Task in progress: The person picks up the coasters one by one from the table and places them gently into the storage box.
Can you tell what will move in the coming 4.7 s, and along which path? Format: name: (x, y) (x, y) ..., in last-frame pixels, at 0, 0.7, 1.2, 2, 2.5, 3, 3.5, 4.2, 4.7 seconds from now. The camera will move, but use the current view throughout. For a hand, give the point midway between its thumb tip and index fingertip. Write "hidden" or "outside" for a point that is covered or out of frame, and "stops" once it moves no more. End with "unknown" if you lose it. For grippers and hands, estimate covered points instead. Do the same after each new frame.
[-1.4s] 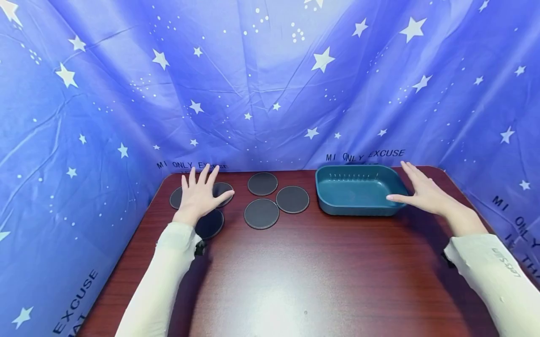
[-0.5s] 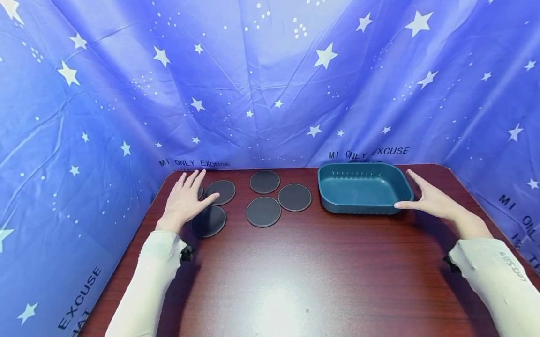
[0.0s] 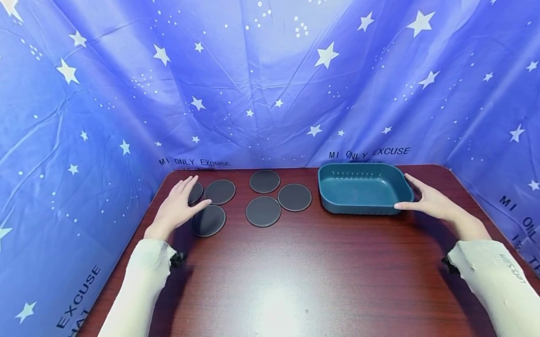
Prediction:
round black coaster: (208, 220) (208, 220) (208, 220) (208, 220) (210, 219) (215, 214) (216, 211) (217, 207) (221, 203)
left hand: (205, 189) (201, 205) (201, 216) (205, 221) (205, 220) (204, 215) (203, 211) (204, 207) (208, 203)

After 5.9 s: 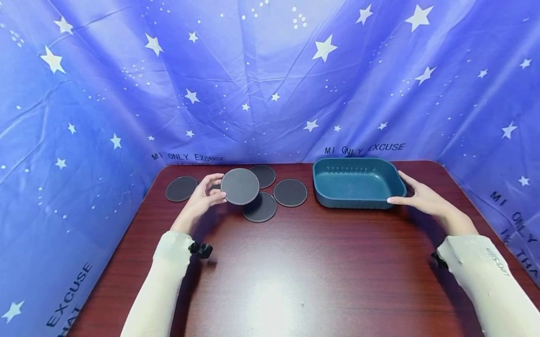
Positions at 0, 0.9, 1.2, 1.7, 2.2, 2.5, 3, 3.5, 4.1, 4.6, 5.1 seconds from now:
round black coaster: (240, 186) (274, 177) (282, 174) (296, 174) (304, 174) (309, 175) (317, 178) (324, 179) (338, 188) stops
left hand: (227, 185) (261, 174) (270, 172) (284, 172) (294, 172) (299, 173) (308, 174) (316, 175) (319, 179) (310, 175) (295, 170)

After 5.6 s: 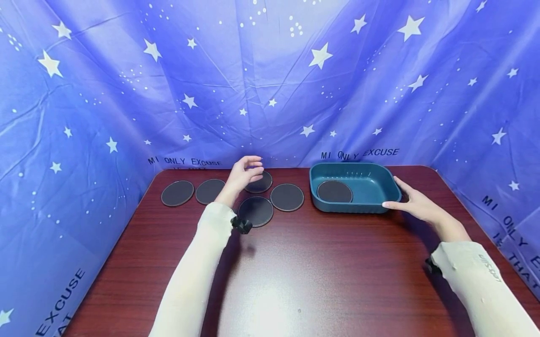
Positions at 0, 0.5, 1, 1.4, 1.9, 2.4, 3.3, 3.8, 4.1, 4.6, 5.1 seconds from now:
left hand: (265, 164) (236, 160) (209, 167) (188, 173) (172, 182) (163, 193) (174, 193) (174, 194) (177, 195) (166, 195) (163, 197)

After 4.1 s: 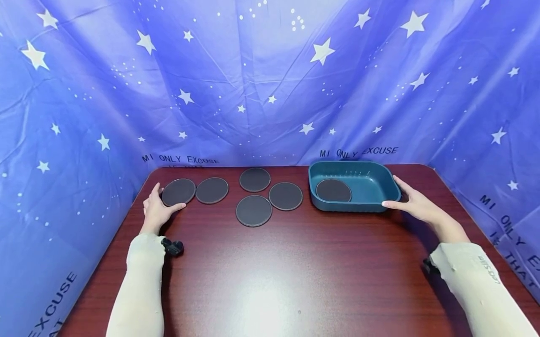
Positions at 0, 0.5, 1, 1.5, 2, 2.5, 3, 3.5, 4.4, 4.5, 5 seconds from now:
round black coaster: (178, 192) (173, 193) (170, 194) (175, 188) (191, 184) (209, 182) (225, 181) (240, 181) (277, 179) (281, 179) (292, 180)
left hand: (172, 194) (161, 194) (158, 196) (163, 190) (178, 185) (197, 182) (213, 181) (230, 181) (267, 176) (271, 176) (282, 175)

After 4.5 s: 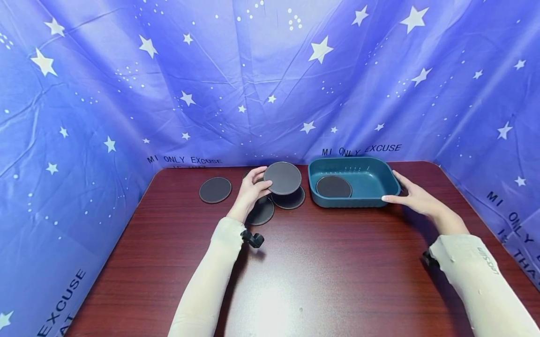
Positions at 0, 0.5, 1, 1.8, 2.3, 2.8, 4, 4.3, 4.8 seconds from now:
round black coaster: (282, 178) (293, 178) (301, 178) (306, 178) (331, 186) stops
left hand: (272, 175) (284, 174) (292, 172) (299, 171) (300, 172) (293, 172) (245, 166) (232, 165) (215, 166)

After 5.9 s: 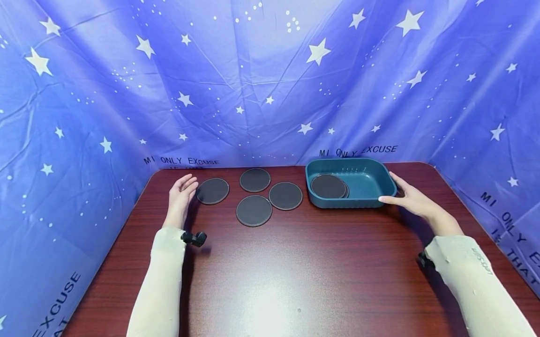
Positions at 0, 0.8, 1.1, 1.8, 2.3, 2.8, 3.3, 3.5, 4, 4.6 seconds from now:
left hand: (197, 179) (197, 187) (199, 189) (207, 192) (209, 192) (213, 193) (214, 194) (212, 193) (204, 191) (207, 192)

